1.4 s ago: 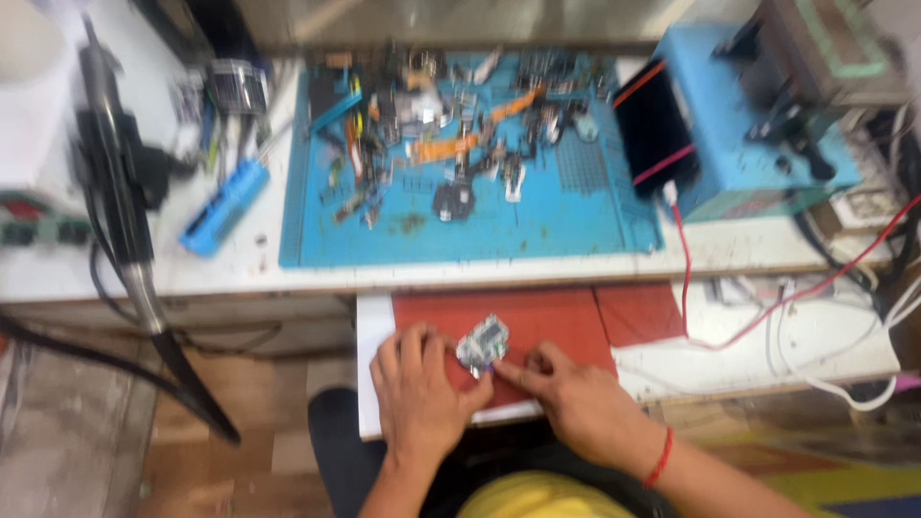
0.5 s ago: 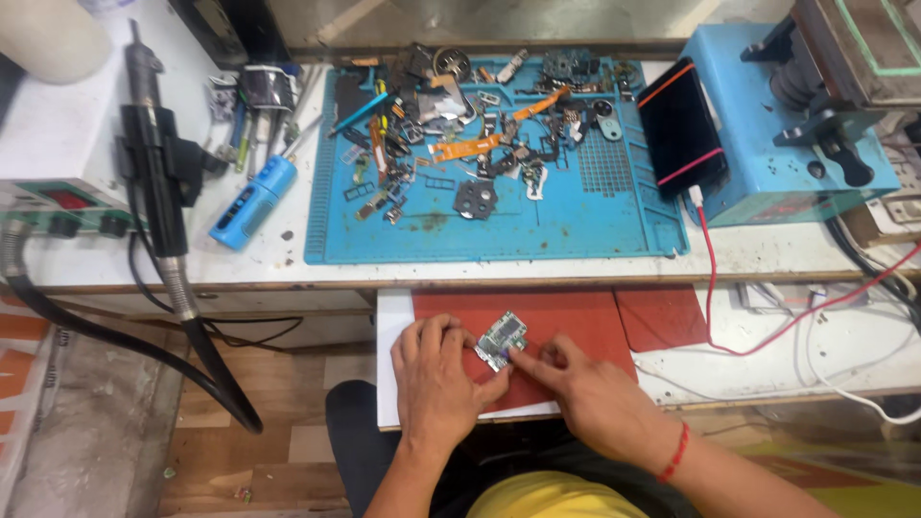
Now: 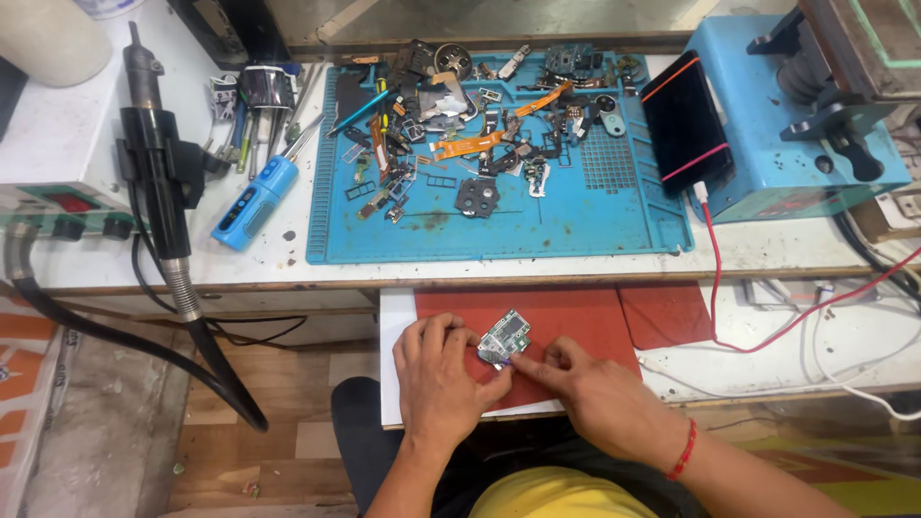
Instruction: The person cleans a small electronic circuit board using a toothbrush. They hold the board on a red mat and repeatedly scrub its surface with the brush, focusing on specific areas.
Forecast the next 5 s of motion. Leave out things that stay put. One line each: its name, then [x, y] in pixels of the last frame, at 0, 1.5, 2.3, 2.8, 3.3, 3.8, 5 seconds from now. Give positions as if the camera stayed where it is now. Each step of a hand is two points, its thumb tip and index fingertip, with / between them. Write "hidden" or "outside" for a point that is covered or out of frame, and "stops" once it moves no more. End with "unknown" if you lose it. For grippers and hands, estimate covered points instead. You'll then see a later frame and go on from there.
purple toothbrush: [509, 361] [525, 339] [499, 339] [527, 341] [536, 325] [529, 322] [505, 343]
left hand: [501, 374]/[472, 349] [498, 373]/[467, 344] [503, 370]/[464, 328] [507, 371]/[477, 340] [509, 377]/[476, 343] [506, 372]/[476, 342] [492, 368]/[466, 337]
right hand: [567, 390]/[512, 348] [583, 387]/[530, 329] [537, 366]/[501, 330] [578, 382]/[528, 333] [583, 379]/[533, 330] [574, 366]/[531, 316] [548, 374]/[508, 336]

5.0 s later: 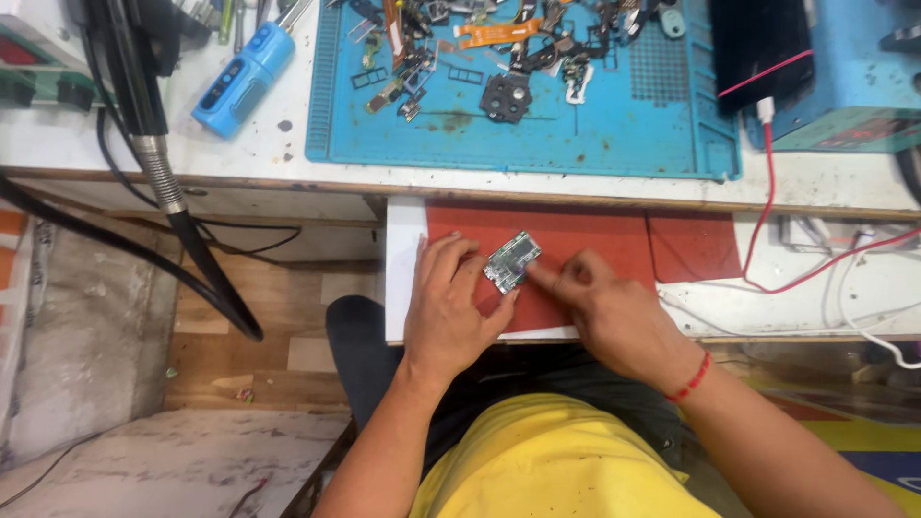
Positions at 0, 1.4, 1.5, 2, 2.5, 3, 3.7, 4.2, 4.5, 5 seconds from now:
purple toothbrush: [528, 268] [520, 287] [530, 266] [516, 264] [518, 289] [534, 269] [550, 234] [535, 275] [526, 288] [554, 261]
right hand: [572, 304]/[534, 261] [585, 312]/[533, 268] [591, 315]/[538, 268] [581, 315]/[528, 269] [581, 303]/[534, 257] [586, 303]/[544, 254] [589, 290]/[553, 240] [589, 308]/[540, 265] [605, 320]/[548, 274] [597, 309]/[550, 253]

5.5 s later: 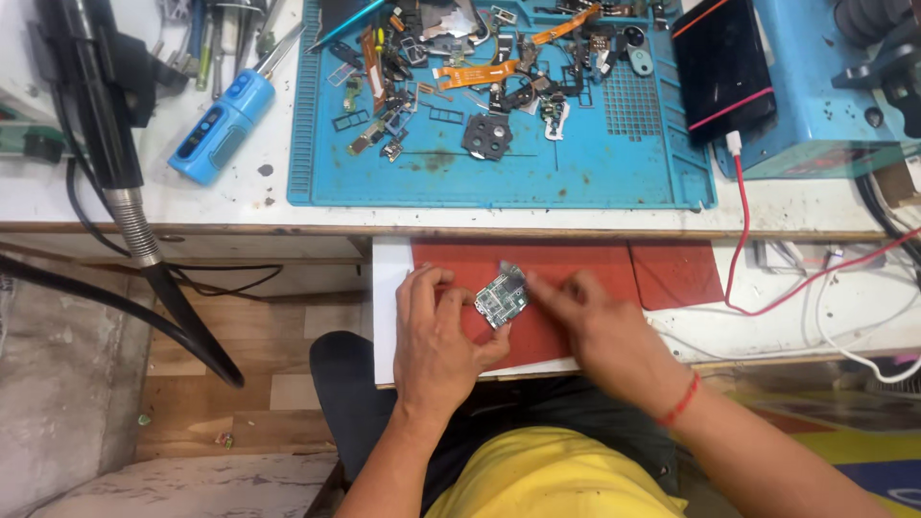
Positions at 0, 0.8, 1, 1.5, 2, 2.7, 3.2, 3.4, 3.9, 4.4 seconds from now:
purple toothbrush: [527, 281] [523, 316] [528, 327] [523, 314] [533, 286] [535, 299] [510, 330] [527, 324] [509, 310] [527, 322]

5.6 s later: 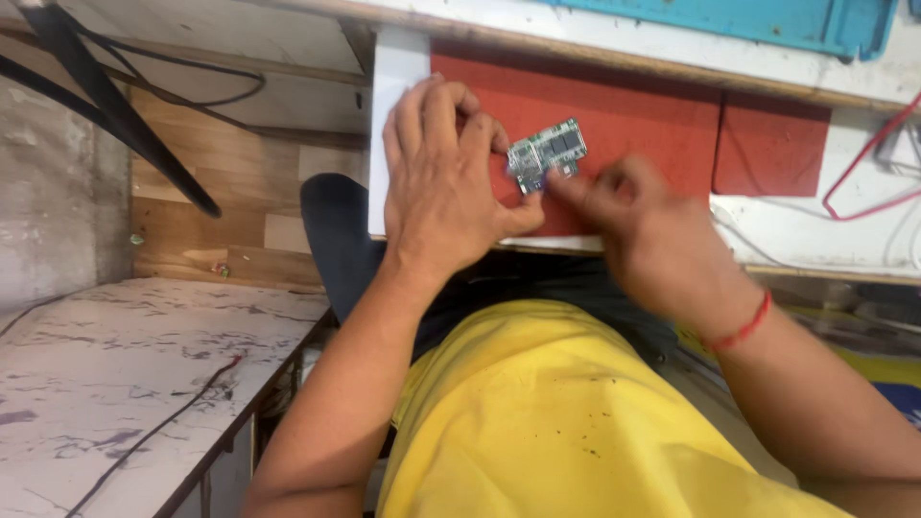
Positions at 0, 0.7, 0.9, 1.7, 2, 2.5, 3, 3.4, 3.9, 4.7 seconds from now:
purple toothbrush: [545, 180] [540, 174] [534, 180] [561, 144] [564, 132] [565, 139] [556, 158] [570, 134] [561, 138] [563, 185]
left hand: [522, 192]/[488, 150] [518, 187]/[491, 147] [518, 187]/[491, 148] [522, 194]/[494, 141] [522, 193]/[495, 146] [527, 194]/[501, 139] [527, 194]/[507, 139] [521, 190]/[498, 135] [524, 194]/[504, 135] [532, 187]/[501, 116]
right hand: [602, 201]/[552, 152] [610, 205]/[555, 157] [596, 201]/[545, 155] [602, 195]/[560, 143] [611, 201]/[566, 149] [613, 205]/[564, 155] [602, 208]/[554, 160] [614, 196]/[565, 143] [606, 206]/[565, 154] [612, 223]/[555, 164]

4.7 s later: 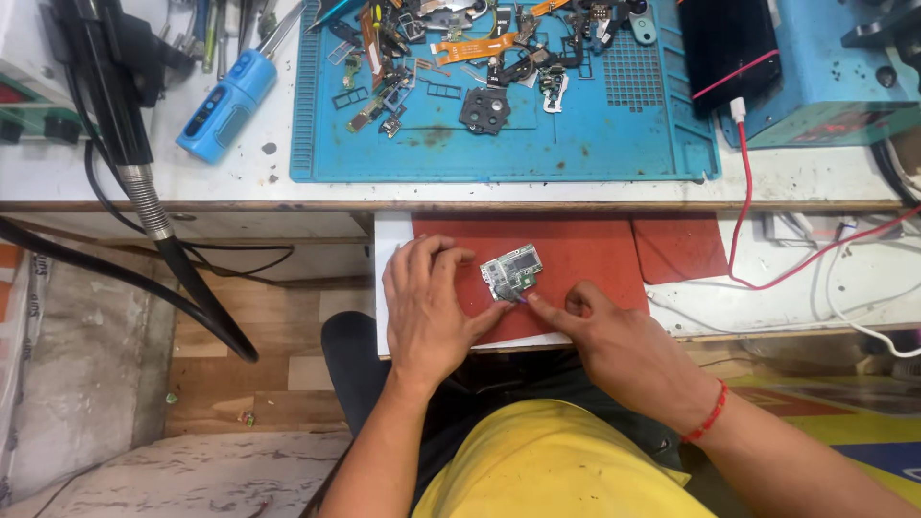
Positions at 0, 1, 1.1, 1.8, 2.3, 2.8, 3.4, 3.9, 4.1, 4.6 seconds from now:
small green circuit board: [511, 272] [488, 264] [485, 260] [485, 260] [482, 266] [480, 275] [490, 266] [494, 273] [494, 268] [484, 270]
purple toothbrush: [524, 299] [529, 288] [500, 313] [480, 372] [460, 306] [471, 304] [480, 276] [481, 306] [494, 296] [486, 303]
left hand: [498, 304]/[465, 255] [489, 295]/[456, 257] [494, 303]/[488, 277] [485, 328]/[509, 365] [448, 343]/[453, 309] [459, 328]/[465, 308] [466, 314]/[468, 297] [469, 320]/[468, 301] [479, 313]/[480, 289] [465, 328]/[467, 309]
right hand: [569, 326]/[514, 284] [539, 308]/[522, 272] [514, 328]/[509, 303] [507, 310]/[498, 300] [504, 283]/[493, 241] [510, 293]/[500, 248] [514, 291]/[510, 243] [518, 283]/[515, 239] [513, 287]/[513, 240] [513, 289]/[510, 247]

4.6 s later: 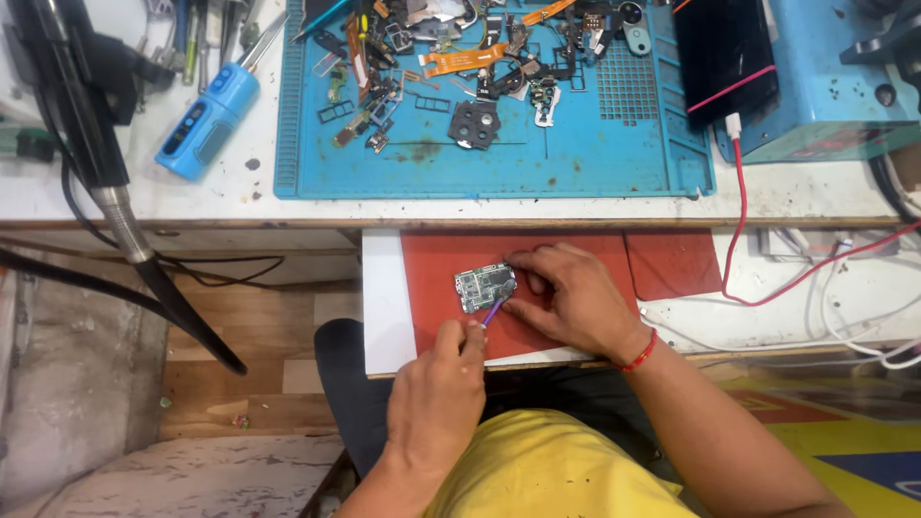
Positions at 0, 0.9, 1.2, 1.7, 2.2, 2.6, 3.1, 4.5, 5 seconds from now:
purple toothbrush: [486, 319] [465, 312] [466, 321] [474, 331] [445, 321] [471, 331] [459, 333] [455, 330] [450, 324]
left hand: [465, 344]/[467, 324] [454, 350]/[462, 321] [448, 356]/[458, 314] [447, 350]/[457, 331] [433, 348]/[440, 322] [438, 355]/[451, 329] [434, 357]/[444, 337] [433, 354]/[441, 332] [434, 344]/[441, 332]
right hand: [514, 306]/[512, 264] [509, 312]/[491, 266] stops

